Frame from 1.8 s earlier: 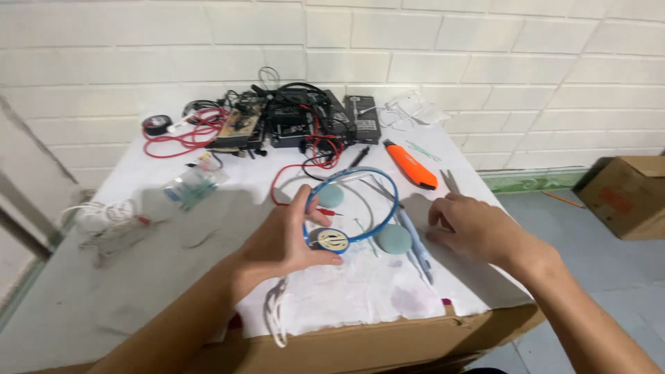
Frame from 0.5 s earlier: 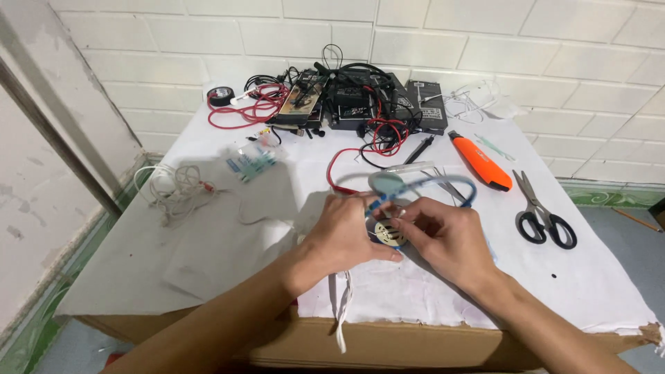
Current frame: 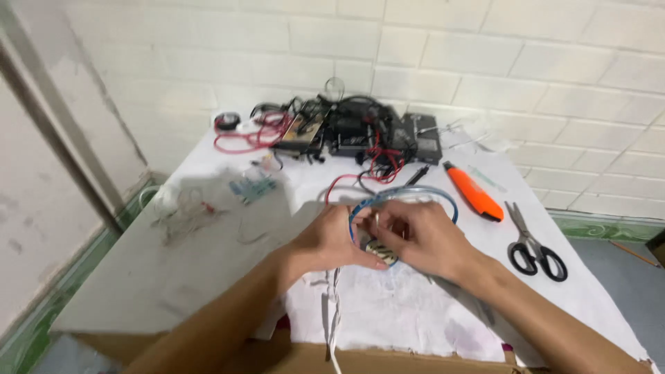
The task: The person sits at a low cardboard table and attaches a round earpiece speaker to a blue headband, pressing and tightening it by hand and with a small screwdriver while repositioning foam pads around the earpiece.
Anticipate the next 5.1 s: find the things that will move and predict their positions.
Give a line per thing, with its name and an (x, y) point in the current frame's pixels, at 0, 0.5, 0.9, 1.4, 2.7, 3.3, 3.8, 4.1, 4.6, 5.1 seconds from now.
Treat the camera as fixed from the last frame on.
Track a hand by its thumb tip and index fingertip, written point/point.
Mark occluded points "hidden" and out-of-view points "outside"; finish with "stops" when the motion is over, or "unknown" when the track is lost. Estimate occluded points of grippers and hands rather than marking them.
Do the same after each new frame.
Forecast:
light blue screwdriver: (475, 265) (475, 265) (475, 265) (475, 265) (475, 265) (475, 265) (475, 265) (475, 265) (472, 278) (468, 228)
right hand: (379, 231)/(382, 229) (388, 238)/(389, 237) (390, 243)/(388, 242) (392, 243)/(392, 239) (388, 244)/(389, 242) (391, 236)/(392, 236) (389, 238)/(391, 240) (483, 210)/(489, 201) (465, 264)/(477, 271) (460, 235)/(462, 222)

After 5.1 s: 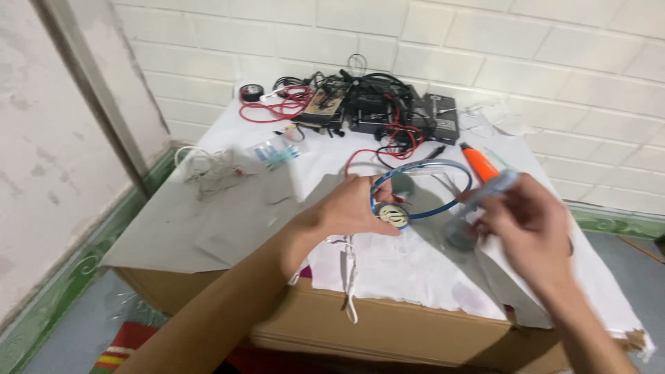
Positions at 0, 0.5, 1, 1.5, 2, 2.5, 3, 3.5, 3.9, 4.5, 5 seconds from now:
light blue screwdriver: (486, 194) (414, 185) (425, 184) (415, 183) (417, 183) (419, 181) (420, 182) (427, 179) (429, 179) (422, 177) (418, 171)
round teal foam pad: (459, 235) (464, 233) (469, 231) stops
left hand: (395, 237)/(378, 204) (394, 230)/(376, 199) (394, 230)/(376, 201) (394, 230)/(376, 201) (394, 232)/(375, 201) (396, 230)/(380, 200) (394, 230)/(374, 202) (397, 228)/(379, 199) stops
right hand: (477, 203)/(481, 193) (412, 191)/(422, 178) (418, 186)/(429, 181) (410, 189)/(420, 184) (409, 190)/(423, 182) (408, 188)/(423, 185) (409, 191)/(417, 187) (417, 182)/(421, 179) (424, 183)/(430, 179) (417, 183)/(422, 182) (415, 177)/(424, 186)

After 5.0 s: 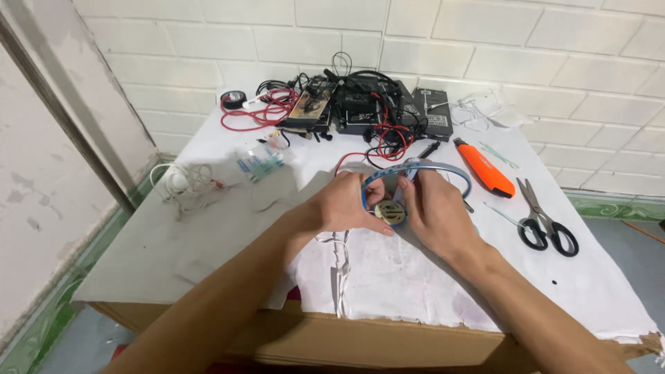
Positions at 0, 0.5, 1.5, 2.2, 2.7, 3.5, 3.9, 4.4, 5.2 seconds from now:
light blue screwdriver: (406, 177) (409, 182) (421, 181) (414, 194) (425, 179) (406, 187) (412, 196) (416, 186) (403, 189)
left hand: (389, 232)/(369, 204) (402, 236)/(390, 196) (399, 231)/(384, 199) (393, 229)/(385, 200) (399, 229)/(378, 200) (398, 232)/(383, 199) (401, 227)/(386, 194) (397, 227)/(384, 196) (396, 225)/(385, 198)
right hand: (405, 181)/(415, 190) (401, 184)/(415, 189) (417, 180)/(421, 181) (394, 199)/(414, 198) (413, 181)/(418, 178) (411, 169)/(417, 195) (398, 202)/(404, 195) (407, 190)/(410, 187) (384, 198)/(400, 200)

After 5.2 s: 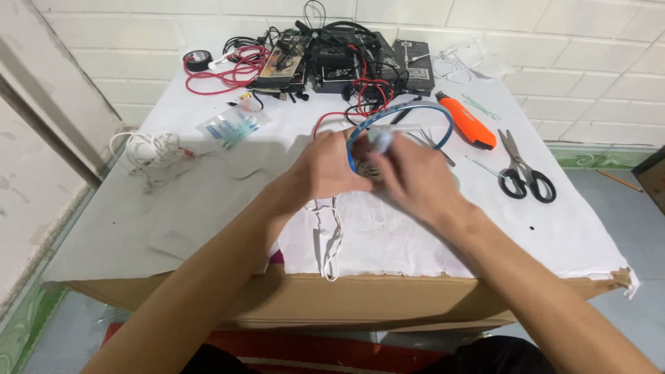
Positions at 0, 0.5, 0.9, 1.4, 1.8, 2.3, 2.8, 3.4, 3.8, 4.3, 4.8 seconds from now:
blue headphones with round earpiece: (368, 170) (372, 168) (372, 170) (371, 170) (369, 170) (372, 168) (373, 171) (374, 171) (373, 167) (385, 170) (377, 168)
light blue screwdriver: (381, 143) (399, 132) (407, 135) (395, 138) (403, 135) (403, 135) (402, 139) (404, 132) (407, 143) (405, 126) (412, 120)
left hand: (377, 183)/(365, 156) (378, 185)/(358, 157) (377, 187)/(357, 158) (382, 189)/(362, 154) (381, 188)/(360, 156) (380, 188)/(357, 160) (377, 191)/(360, 165) (378, 190)/(372, 154) (374, 183)/(348, 158) (380, 153)/(358, 136) (378, 132)/(367, 98)
right hand: (362, 154)/(379, 156) (388, 143)/(395, 143) (396, 144)/(399, 137) (386, 147)/(394, 151) (390, 140)/(397, 146) (393, 143)/(395, 145) (388, 148)/(396, 147) (394, 134)/(404, 143) (396, 155)/(397, 137) (397, 135)/(408, 118) (402, 126)/(420, 117)

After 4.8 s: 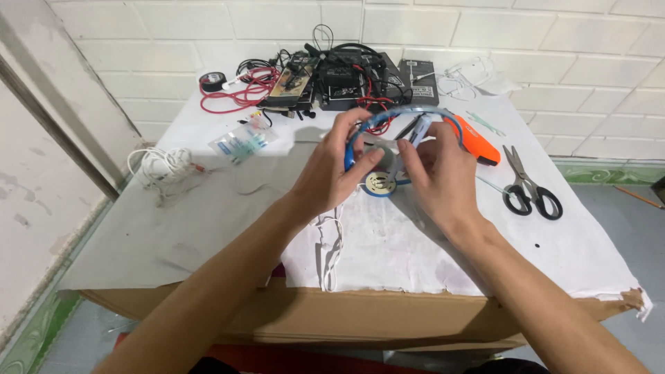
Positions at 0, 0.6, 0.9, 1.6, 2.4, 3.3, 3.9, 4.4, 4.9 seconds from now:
light blue screwdriver: (414, 138) (415, 136) (414, 138) (414, 144) (415, 147) (409, 151) (417, 152) (395, 160) (395, 161)
left hand: (379, 150)/(368, 117) (392, 206)/(375, 152) (394, 198)/(365, 157) (390, 188)/(369, 173) (388, 208)/(379, 177) (383, 206)/(368, 179) stops
right hand: (404, 143)/(421, 135) (405, 142)/(421, 136) (407, 140)/(416, 138) (406, 149)/(417, 145) (401, 156)/(416, 150) (398, 158)/(408, 151) (404, 156)/(414, 148) (384, 165)/(390, 151) (385, 166)/(388, 152)

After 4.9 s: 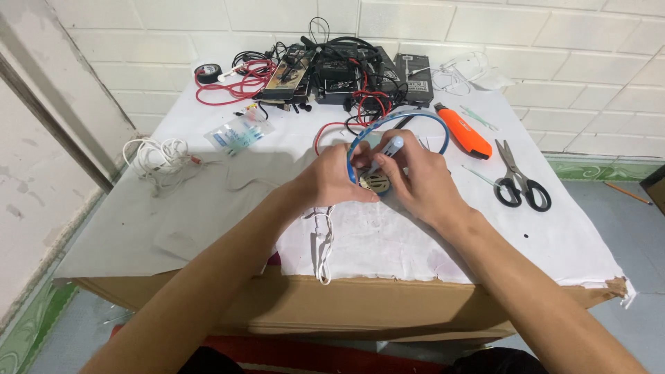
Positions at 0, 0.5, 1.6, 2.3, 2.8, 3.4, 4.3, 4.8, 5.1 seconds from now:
light blue screwdriver: (388, 152) (389, 152) (397, 146) (402, 143) (398, 146) (403, 141) (397, 143) stops
right hand: (378, 157)/(381, 143) (381, 160)/(385, 149) (388, 154)/(393, 142) (397, 151)/(402, 145) (393, 154)/(399, 150) (394, 148)/(403, 142) (390, 153)/(398, 146) stops

